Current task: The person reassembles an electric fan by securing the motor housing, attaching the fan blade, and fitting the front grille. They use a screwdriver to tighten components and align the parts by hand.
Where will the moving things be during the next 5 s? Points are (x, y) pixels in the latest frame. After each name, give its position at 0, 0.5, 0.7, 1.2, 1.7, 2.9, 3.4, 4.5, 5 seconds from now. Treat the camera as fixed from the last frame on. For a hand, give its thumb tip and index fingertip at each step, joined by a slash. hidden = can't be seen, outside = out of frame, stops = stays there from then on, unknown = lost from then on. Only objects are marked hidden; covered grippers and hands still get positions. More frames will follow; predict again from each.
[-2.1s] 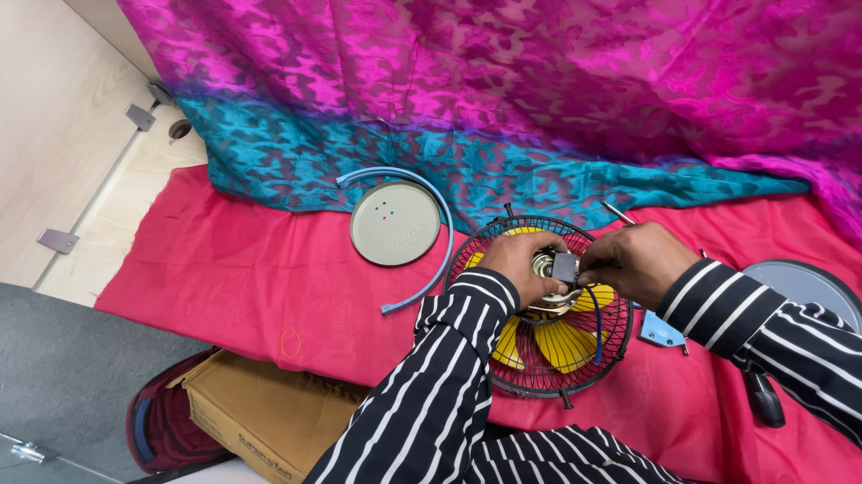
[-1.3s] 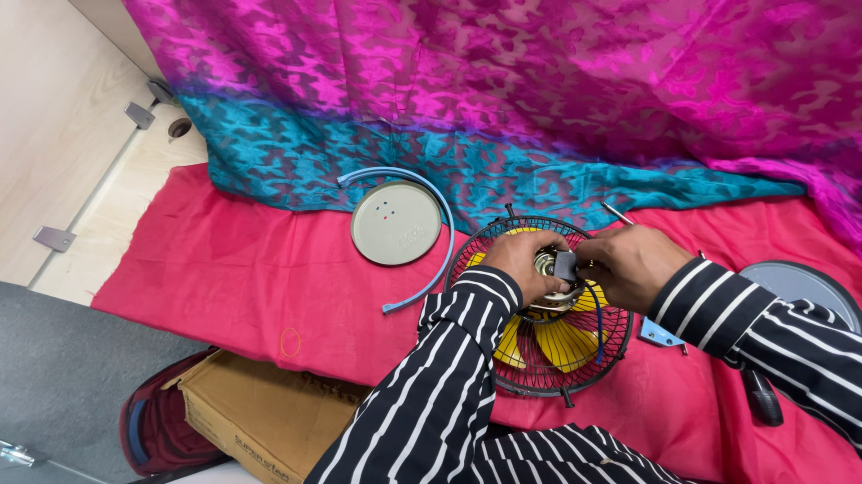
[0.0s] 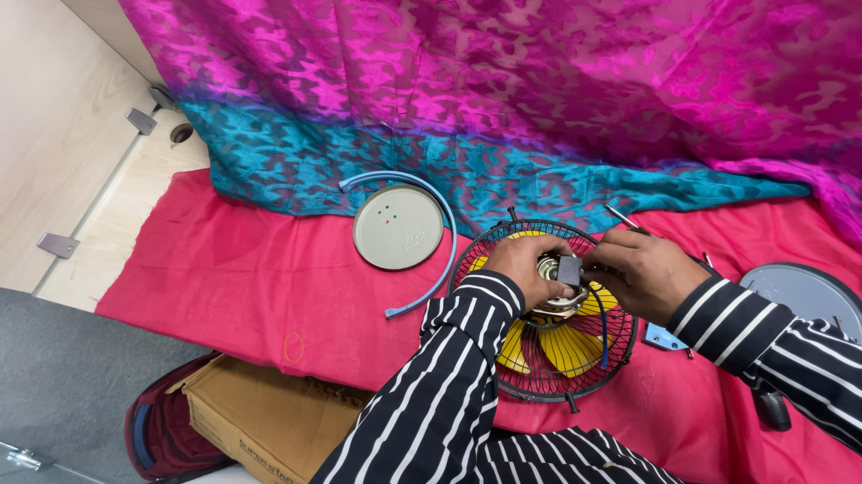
right hand: (593, 276)/(588, 266) (584, 282)/(581, 266) (589, 284)/(584, 259) (601, 283)/(583, 259) (590, 283)/(580, 259) (595, 287)/(570, 262) (585, 283)/(585, 277) (596, 288)/(593, 271) (668, 254)/(677, 244)

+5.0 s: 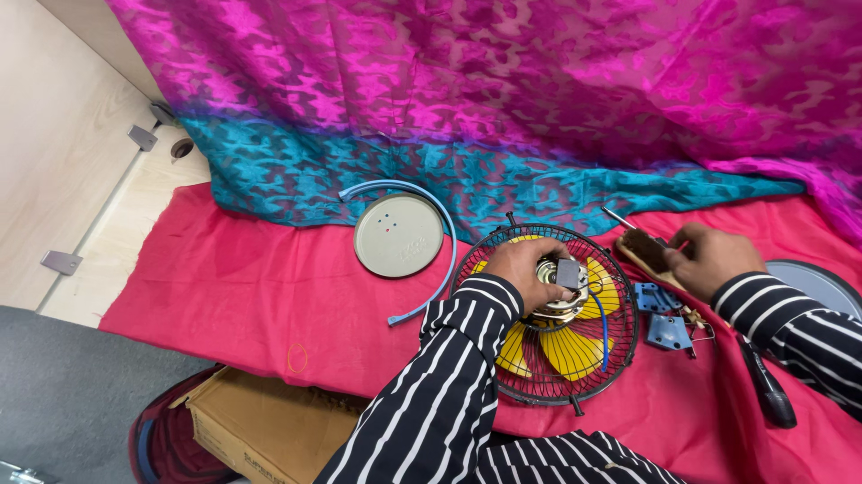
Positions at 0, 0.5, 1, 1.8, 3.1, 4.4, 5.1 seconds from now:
black-handled screwdriver: (655, 239) (676, 260) (738, 198) (732, 247) hidden (654, 243) (645, 243)
right hand: (667, 254)/(676, 244) (695, 289)/(708, 270) (743, 205)/(764, 191) (751, 213)/(785, 212) (707, 210)/(733, 171) (659, 198)/(642, 152) (615, 223)/(611, 187)

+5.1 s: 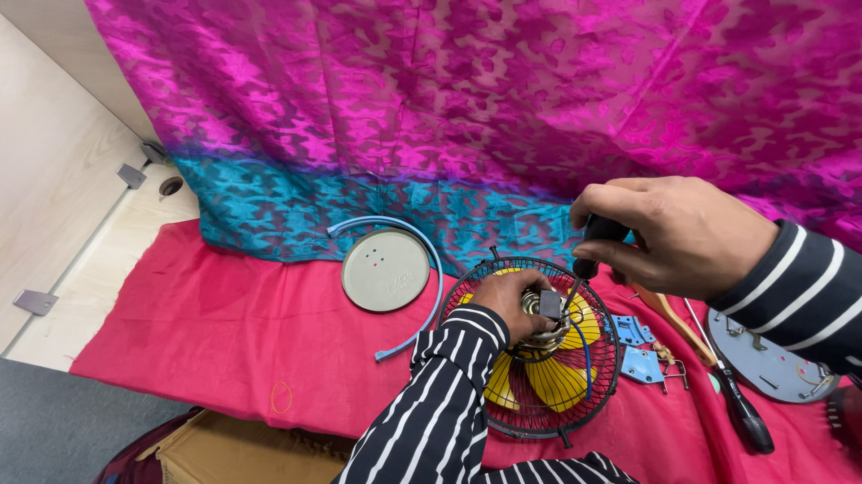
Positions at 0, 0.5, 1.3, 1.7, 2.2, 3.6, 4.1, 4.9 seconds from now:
black-handled screwdriver: (590, 259) (592, 261) (603, 259) (604, 260) (605, 257) (610, 265) stops
right hand: (586, 256)/(581, 223) (591, 251)/(605, 225) (598, 257)/(610, 218) (602, 249)/(609, 205) (612, 214)/(612, 192) (615, 273)/(604, 225) (600, 267)/(603, 233) (622, 257)/(634, 231)

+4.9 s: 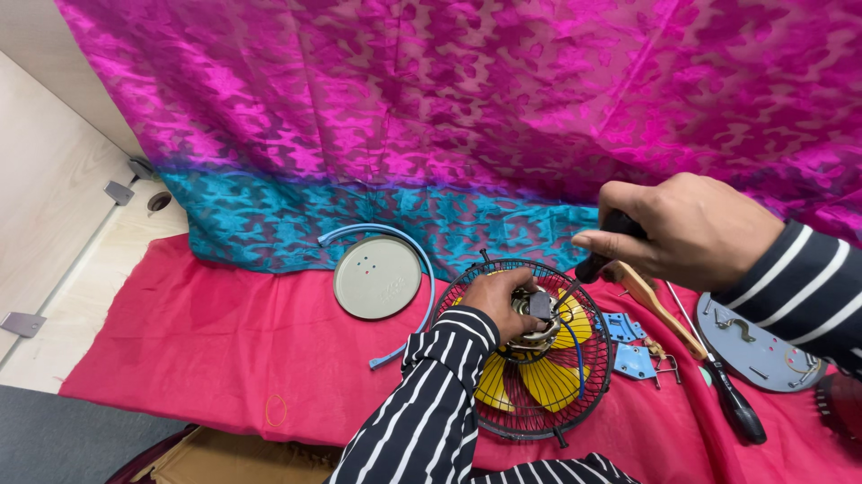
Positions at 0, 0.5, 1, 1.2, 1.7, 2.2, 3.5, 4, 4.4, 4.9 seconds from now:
black-handled screwdriver: (593, 263) (593, 260) (587, 264) (591, 261) (583, 263) (587, 266) (593, 264) (581, 262) (581, 263) (573, 260)
right hand: (602, 254)/(613, 228) (592, 264)/(589, 210) (580, 273)/(581, 227) (583, 261)/(588, 203) (582, 268)/(569, 222) (602, 263)/(615, 226) (598, 271)/(571, 217) (592, 262)/(561, 206) (590, 259)/(553, 206) (582, 261)/(557, 218)

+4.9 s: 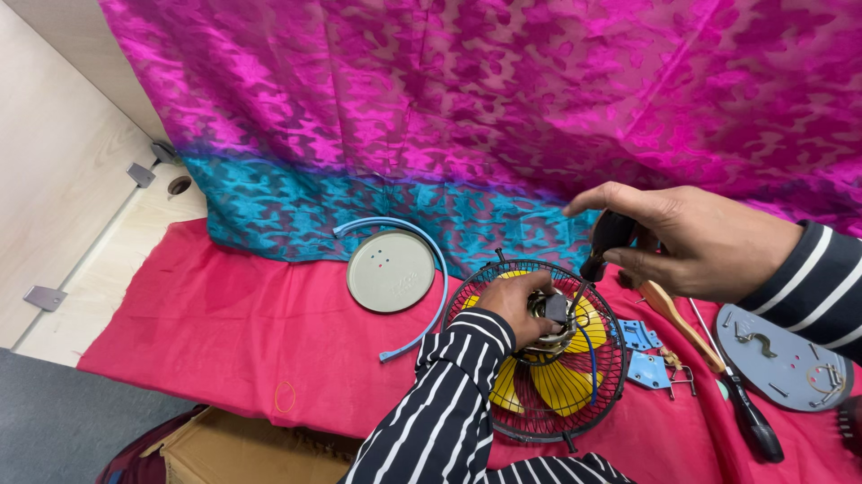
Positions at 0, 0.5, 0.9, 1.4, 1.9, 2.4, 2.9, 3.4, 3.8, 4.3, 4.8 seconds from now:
black-handled screwdriver: (597, 263) (604, 274) (603, 272) (607, 266) (617, 268) (620, 268) (611, 276) (618, 270) (615, 266) (611, 273) (621, 269)
right hand: (606, 265)/(582, 220) (606, 252)/(582, 233) (606, 282)/(590, 243) (616, 261)/(623, 234) (637, 261)/(661, 232) (625, 274)/(614, 223) (624, 285)/(600, 247) (633, 264)/(654, 238) (619, 262)/(645, 231) (616, 277)/(596, 222) (619, 279)/(617, 222)

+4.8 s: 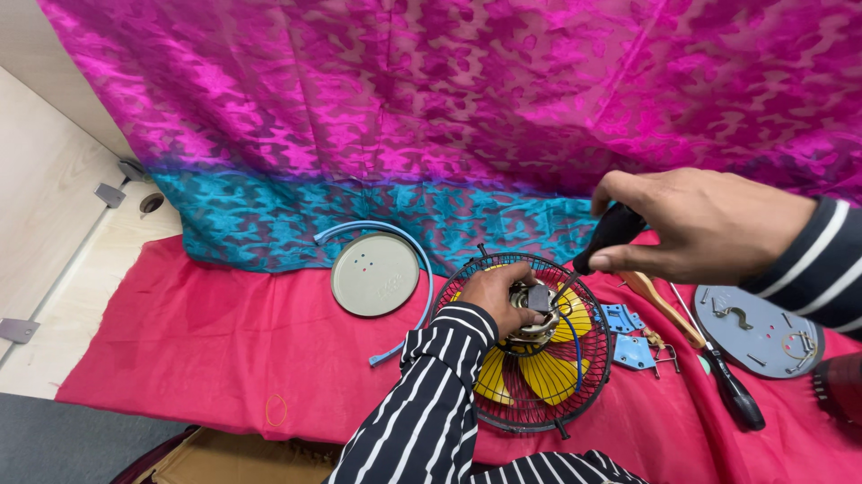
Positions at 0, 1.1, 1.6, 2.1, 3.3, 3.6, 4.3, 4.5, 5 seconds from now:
right hand: (588, 267)/(584, 211) (588, 260)/(572, 209) (597, 266)/(570, 221) (583, 251)/(588, 213) (572, 243)/(620, 217) (585, 266)/(561, 230) (584, 266)/(569, 226) (594, 268)/(581, 230) (576, 260)/(573, 216)

